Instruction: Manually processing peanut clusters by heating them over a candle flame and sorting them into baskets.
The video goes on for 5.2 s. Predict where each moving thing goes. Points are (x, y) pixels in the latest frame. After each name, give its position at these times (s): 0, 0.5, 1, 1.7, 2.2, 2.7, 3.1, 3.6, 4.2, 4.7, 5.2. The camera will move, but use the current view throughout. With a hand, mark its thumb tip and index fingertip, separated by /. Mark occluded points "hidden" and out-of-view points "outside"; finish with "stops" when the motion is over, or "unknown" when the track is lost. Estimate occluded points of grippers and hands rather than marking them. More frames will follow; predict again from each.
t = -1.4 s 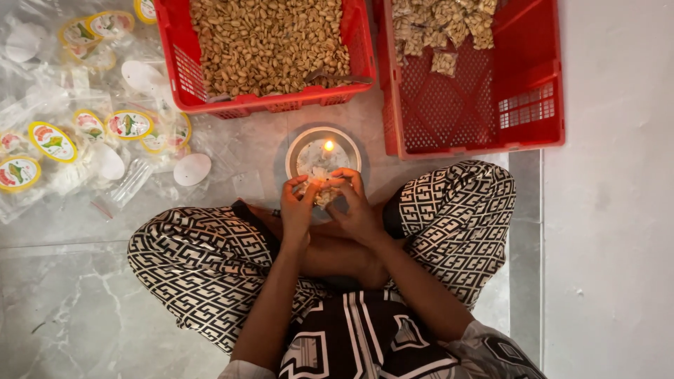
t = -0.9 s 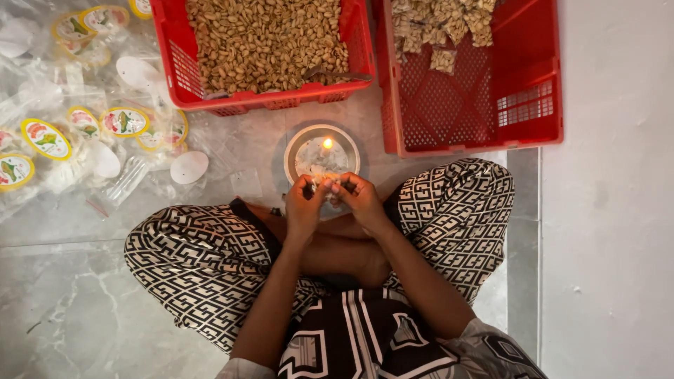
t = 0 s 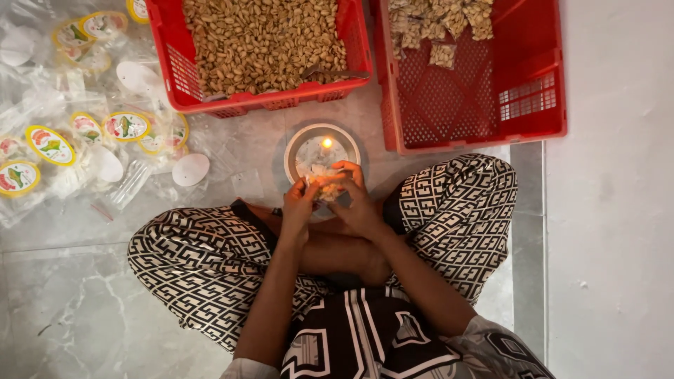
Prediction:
left hand: (323, 176)/(320, 186) (330, 175)/(314, 170) (327, 176)/(329, 185) (307, 170)/(321, 175) (327, 174)/(328, 186) (321, 176)/(327, 188) (317, 170)/(321, 187) (330, 172)/(326, 189) (327, 176)/(323, 193) (304, 169)/(319, 197) (329, 178)/(339, 188)
right hand: (323, 201)/(324, 184) (335, 178)/(331, 178) (327, 187)/(335, 204) (326, 189)/(326, 178) (332, 182)/(335, 201) (328, 181)/(334, 200) (334, 190)/(339, 166) (333, 181)/(333, 187) (333, 180)/(338, 199) (334, 188)/(338, 181) (337, 179)/(338, 199)

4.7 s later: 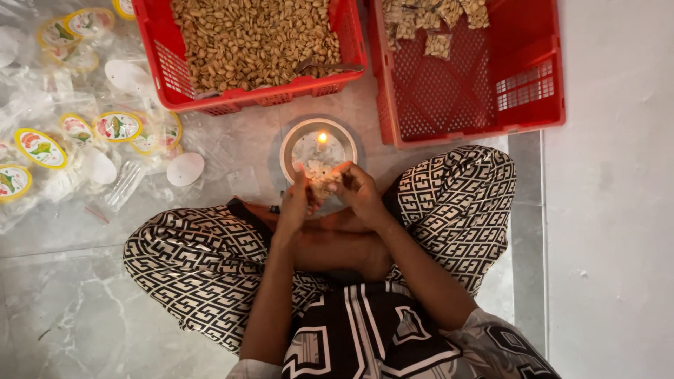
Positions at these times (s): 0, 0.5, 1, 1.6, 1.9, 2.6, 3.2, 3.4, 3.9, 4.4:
small clear packet of peanuts: (322, 187) (327, 192) (327, 181) (325, 187) (329, 193) (333, 188) (424, 13) hidden hidden hidden
left hand: (300, 166)/(316, 194) (326, 174)/(336, 184) (311, 172)/(310, 173) (328, 171)/(320, 192) (325, 170)/(326, 193) (292, 169)/(309, 185) (289, 168)/(305, 175) (281, 169)/(282, 168) (299, 182)/(278, 161) (298, 186)/(281, 163)
right hand: (330, 184)/(334, 178) (334, 175)/(335, 196) (344, 164)/(332, 183) (327, 184)/(325, 185) (331, 174)/(331, 194) (339, 176)/(336, 182) (433, 40)/outside (412, 74)/(430, 62) (364, 146)/(355, 128) (358, 162)/(358, 136)

